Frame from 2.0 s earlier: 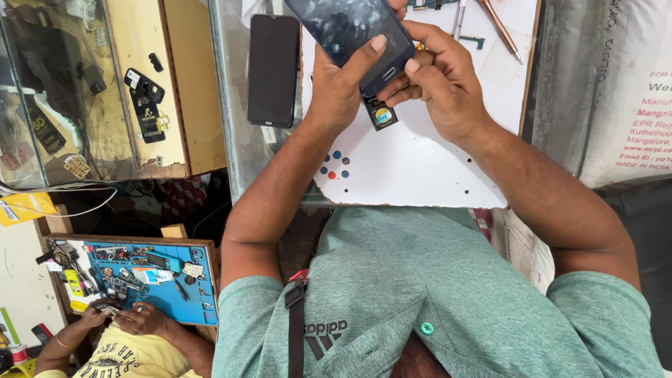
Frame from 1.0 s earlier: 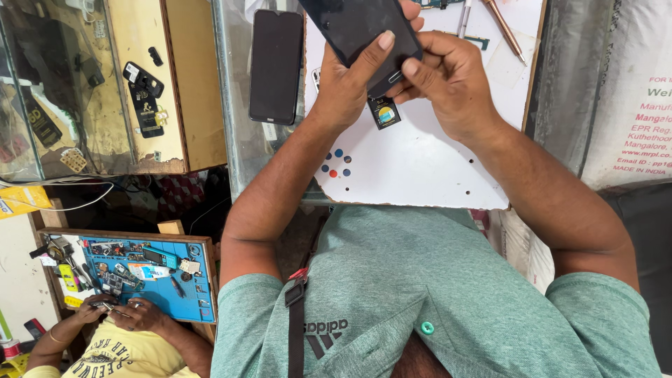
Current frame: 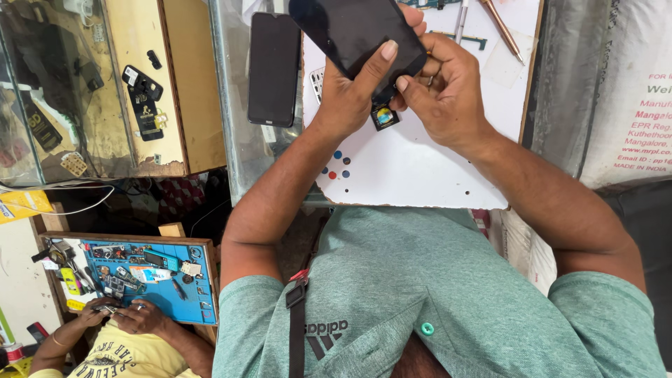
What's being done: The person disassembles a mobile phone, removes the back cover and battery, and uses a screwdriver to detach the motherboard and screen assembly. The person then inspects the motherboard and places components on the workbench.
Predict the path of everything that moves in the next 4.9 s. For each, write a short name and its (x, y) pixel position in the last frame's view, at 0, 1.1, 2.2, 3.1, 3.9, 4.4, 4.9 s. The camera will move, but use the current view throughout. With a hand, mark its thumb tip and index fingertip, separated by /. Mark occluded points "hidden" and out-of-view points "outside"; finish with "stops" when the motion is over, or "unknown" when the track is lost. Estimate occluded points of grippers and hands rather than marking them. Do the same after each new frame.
black smartphone screen and frame assembly: (359, 37) (367, 32) (408, 11) (409, 66) (406, 66) (405, 67) (404, 73)
left hand: (387, 49)/(404, 21) (388, 42)/(385, 12) (383, 32)/outside (395, 31)/(388, 18) (377, 26)/(380, 33) (372, 25)/(380, 32) (386, 35)/(393, 28)
right hand: (401, 76)/(398, 59) (382, 120)/(404, 70) (435, 53)/(431, 44) (437, 53)/(431, 50) (430, 60)/(426, 53) (432, 60)/(428, 53) (432, 63)/(423, 51)

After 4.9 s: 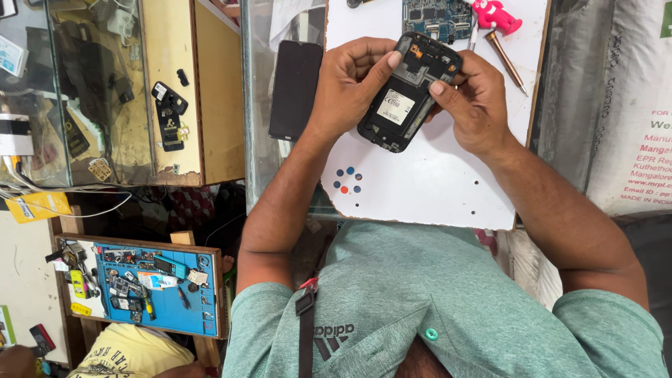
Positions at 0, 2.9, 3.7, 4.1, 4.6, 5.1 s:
black smartphone screen and frame assembly: (410, 92) hidden outside (409, 63) (373, 135) (374, 109)
orange precision screwdriver: hidden (459, 78) (552, 53) (566, 41) (563, 43) (552, 51)
right hand: (436, 85)/(428, 74) (463, 90)/(477, 92) (526, 27)/(550, 34) (543, 13)/(559, 9) (559, 29)/(547, 21) (510, 34)/(525, 29)

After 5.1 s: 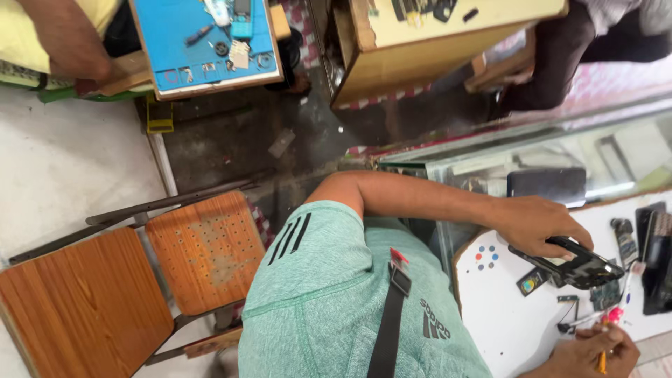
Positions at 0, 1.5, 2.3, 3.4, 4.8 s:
black smartphone screen and frame assembly: (572, 262) (594, 259) (607, 263) (597, 264) (603, 279)
orange precision screwdriver: (603, 355) (632, 341) hidden (598, 338) (595, 340)
left hand: (566, 257)/(589, 249) (593, 250)/(613, 244) (594, 257)/(622, 251) (583, 257)/(609, 252) (554, 250)/(569, 245)
right hand: (617, 332)/(604, 329) (651, 311)/(650, 313) (628, 313)/(638, 311) (604, 316)/(610, 318) (600, 316)/(600, 314)

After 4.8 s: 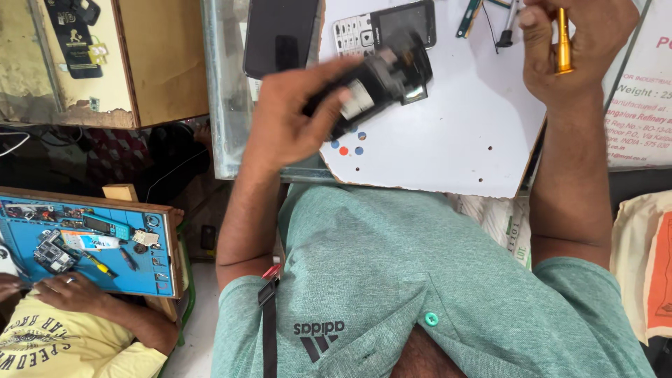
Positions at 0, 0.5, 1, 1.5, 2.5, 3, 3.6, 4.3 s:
black smartphone screen and frame assembly: (370, 86) (394, 137) (400, 156) stops
orange precision screwdriver: (563, 37) (547, 41) hidden hidden (563, 50) (558, 43) (534, 39) (525, 39)
left hand: (347, 94)/(350, 64) (392, 129)/(395, 107) (390, 120)/(401, 94) (399, 121)/(394, 104) (405, 113)/(394, 101) (316, 39)/outside (316, 46)/outside (331, 51)/outside
right hand: (523, 13)/outside (511, 25)/(524, 20) unknown

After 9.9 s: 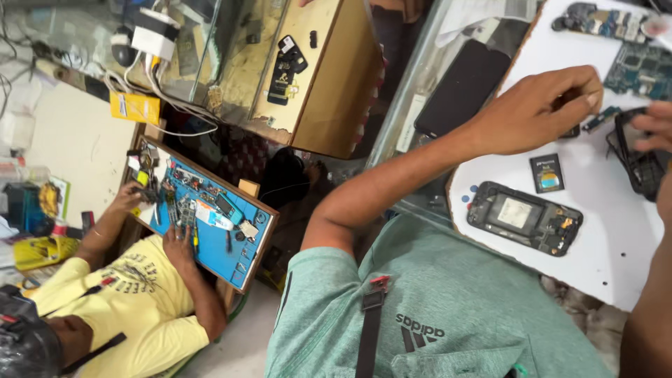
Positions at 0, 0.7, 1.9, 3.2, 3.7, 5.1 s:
orange precision screwdriver: hidden outside (649, 182) (657, 179) (648, 177) outside
silver keypad phone: hidden (556, 96) (556, 96) (556, 96) (556, 96) (540, 79)
black keypad phone housings: (640, 153) (655, 124) outside stops
left hand: (580, 102)/(573, 107) (554, 99)/(555, 92) (560, 145)/(572, 132) (570, 143)/(574, 134) (568, 143)/(571, 135) (539, 104)/(551, 55)
right hand: (670, 125)/(653, 112) outside (601, 162)/(628, 159) (603, 161)/(634, 156) (593, 158)/(625, 156) (651, 135)/outside

